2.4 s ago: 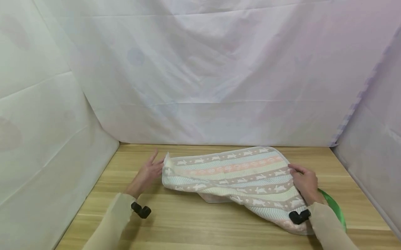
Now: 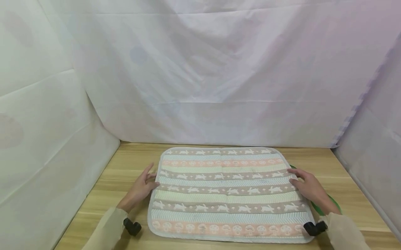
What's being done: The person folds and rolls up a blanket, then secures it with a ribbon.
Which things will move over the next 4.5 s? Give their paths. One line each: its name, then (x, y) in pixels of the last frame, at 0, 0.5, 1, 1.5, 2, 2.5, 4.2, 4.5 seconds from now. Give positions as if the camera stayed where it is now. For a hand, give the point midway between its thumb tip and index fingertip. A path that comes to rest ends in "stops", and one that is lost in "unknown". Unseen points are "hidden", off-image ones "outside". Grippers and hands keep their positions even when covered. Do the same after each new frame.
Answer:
left hand: (155, 173) (155, 177) (155, 178) (157, 179) (217, 198) (272, 231) (323, 244) unknown
right hand: (292, 176) (290, 179) (290, 178) (292, 176) (290, 163) (285, 163) (286, 164) unknown

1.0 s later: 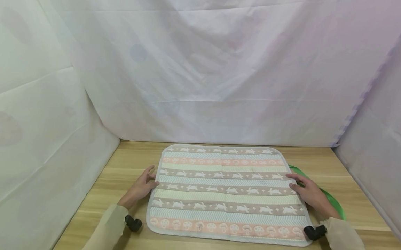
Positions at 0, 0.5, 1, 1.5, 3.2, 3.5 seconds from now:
left hand: (155, 175) (157, 176) (215, 197) (268, 232) (319, 248) unknown
right hand: (290, 180) (293, 178) (291, 164) (286, 164) (286, 165) unknown

